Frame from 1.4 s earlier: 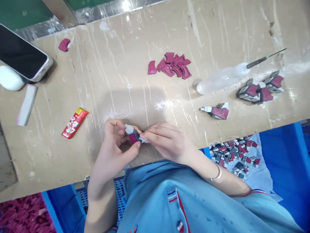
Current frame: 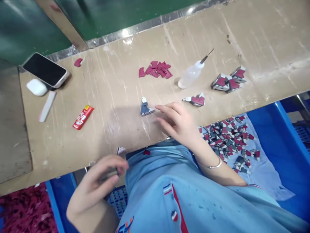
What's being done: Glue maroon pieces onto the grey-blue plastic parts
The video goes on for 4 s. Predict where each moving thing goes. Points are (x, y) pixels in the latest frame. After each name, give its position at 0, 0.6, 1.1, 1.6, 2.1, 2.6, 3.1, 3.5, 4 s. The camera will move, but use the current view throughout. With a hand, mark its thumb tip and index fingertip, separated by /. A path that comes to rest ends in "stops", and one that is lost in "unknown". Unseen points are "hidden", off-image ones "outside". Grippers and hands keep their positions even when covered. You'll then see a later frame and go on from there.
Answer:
grey-blue plastic part: (146, 109) (146, 109) (146, 109) (146, 109) (146, 109) (146, 109) (145, 109) (148, 106) (151, 104)
maroon piece: (147, 153) (148, 154) (136, 151) (125, 120) (128, 117) (132, 113) (135, 109) (143, 107) (148, 104)
left hand: (120, 165)/(126, 163) (146, 157)/(151, 152) (137, 154)/(140, 144) (121, 127)/(120, 112) (115, 125)/(132, 119) (116, 122)/(129, 119) (130, 109)/(134, 104) (139, 106)/(143, 103) (147, 103)/(145, 100)
right hand: (158, 119)/(152, 110) (170, 137)/(163, 138) (163, 123)/(157, 125) (159, 112)/(153, 114) (160, 110)/(154, 112) (161, 108)/(154, 110) (151, 112)/(149, 110) (153, 108)/(151, 113) (156, 108)/(154, 115)

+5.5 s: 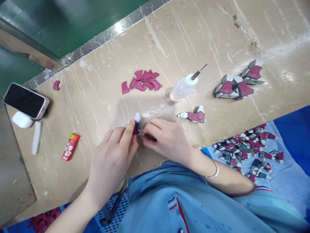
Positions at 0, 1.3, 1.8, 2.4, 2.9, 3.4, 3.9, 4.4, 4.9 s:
grey-blue plastic part: (138, 127) (139, 126) (139, 125) (138, 126) (137, 128) (131, 144) (114, 149) (109, 150) (107, 148)
maroon piece: (135, 128) (137, 127) (136, 127) (137, 128) (134, 129) (133, 148) (119, 153) (115, 152) (114, 150)
left hand: (132, 134)/(134, 122) (135, 133)/(136, 119) (133, 131)/(133, 121) (133, 133)/(136, 121) (133, 132)/(133, 123) (132, 150)/(130, 147) (123, 152)/(120, 150) (121, 151)/(117, 148) (118, 152)/(111, 145)
right hand: (144, 131)/(144, 136) (143, 130)/(145, 135) (144, 129)/(145, 135) (144, 130)/(145, 135) (144, 130)/(145, 135) (128, 153)/(121, 139) (104, 161)/(105, 149) (104, 159)/(100, 146) (103, 155)/(105, 139)

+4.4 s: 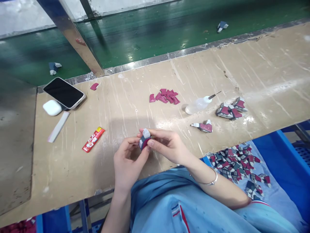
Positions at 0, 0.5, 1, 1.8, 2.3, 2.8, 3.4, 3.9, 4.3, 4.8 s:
grey-blue plastic part: (144, 138) (147, 135) (147, 135) (151, 140) (149, 136) (258, 108) (241, 107) (228, 109) (228, 114) (228, 114)
grey-blue plastic part: (222, 27) (222, 27) (222, 27) (222, 27) (222, 27) (222, 27) (159, 27) (156, 75) (153, 125) (144, 146)
left hand: (148, 145)/(143, 142) (148, 143)/(143, 136) (144, 139)/(142, 133) (154, 147)/(148, 141) (146, 139)/(140, 134) (138, 105)/(128, 100) (140, 47)/(133, 44) unknown
right hand: (144, 143)/(135, 135) (149, 138)/(139, 130) (147, 139)/(147, 133) (155, 134)/(137, 139) (144, 141)/(134, 132) (259, 106)/(227, 111) (234, 108)/(225, 100) (223, 115)/(224, 99) (238, 124)/(215, 122) (207, 94)/(179, 102)

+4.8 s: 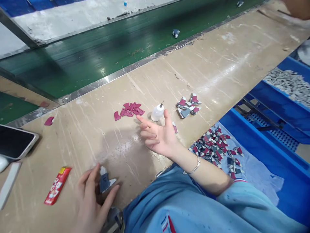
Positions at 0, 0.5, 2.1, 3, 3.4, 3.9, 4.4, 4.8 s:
grey-blue plastic part: (105, 181) (105, 175) (109, 170) stops
clear glue bottle with needle tip: (158, 113) (142, 130) (143, 160) (155, 160) (153, 159) (146, 154) (150, 154) (148, 156)
left hand: (112, 182)/(100, 165) (116, 173)/(109, 170) (122, 170)/(116, 164) (123, 169)/(114, 163) (123, 169)/(114, 164) (125, 169)/(116, 164) stops
right hand: (160, 104)/(139, 118) (142, 115)/(142, 130) (129, 174)/(132, 158) (136, 174)/(140, 154) (135, 173)/(137, 155) (130, 169)/(132, 151) (132, 167)/(135, 152) (131, 169)/(134, 154)

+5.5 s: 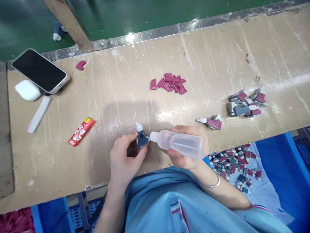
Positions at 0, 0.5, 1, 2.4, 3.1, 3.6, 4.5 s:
grey-blue plastic part: (142, 138) (135, 140) (132, 139) (142, 138) (142, 136) (138, 136) (139, 135)
clear glue bottle with needle tip: (179, 143) (225, 83) stops
maroon piece: hidden hidden (180, 87) (164, 115) (143, 138) (139, 138) (136, 136)
left hand: (143, 141)/(140, 135) (139, 142)/(129, 139) (139, 141)/(124, 134) (147, 141)/(136, 134) (147, 142)/(139, 136) (146, 145)/(135, 138) (139, 139)/(133, 135)
right hand: (165, 153)/(171, 134) (249, 54)/(225, 89) (178, 91)/(179, 91) (166, 115)/(160, 117) (154, 150)/(142, 150) (144, 150)/(137, 150) (143, 144)/(141, 141)

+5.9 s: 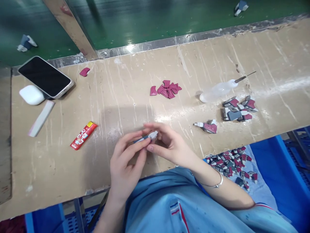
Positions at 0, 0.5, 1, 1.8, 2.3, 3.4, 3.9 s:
grey-blue plastic part: (147, 138) (148, 139) (156, 142) (209, 122) (249, 111) (241, 115) (231, 106)
maroon piece: (143, 142) (148, 144) (157, 146) (204, 128) hidden hidden hidden
grey-blue plastic part: (241, 7) (241, 7) (241, 7) (241, 7) (183, 5) (184, 94) (154, 146)
left hand: (143, 146)/(149, 139) (147, 142)/(129, 144) (166, 149)/(149, 144) (145, 129)/(139, 115) (184, 15)/(169, 11) (132, 125)/(111, 125) (134, 142)/(119, 138)
right hand: (145, 147)/(141, 128) (147, 143)/(144, 138) (148, 135)/(142, 135) (210, 120)/(190, 124) (268, 100)/(227, 99) (220, 115)/(235, 91) (259, 83)/(203, 96)

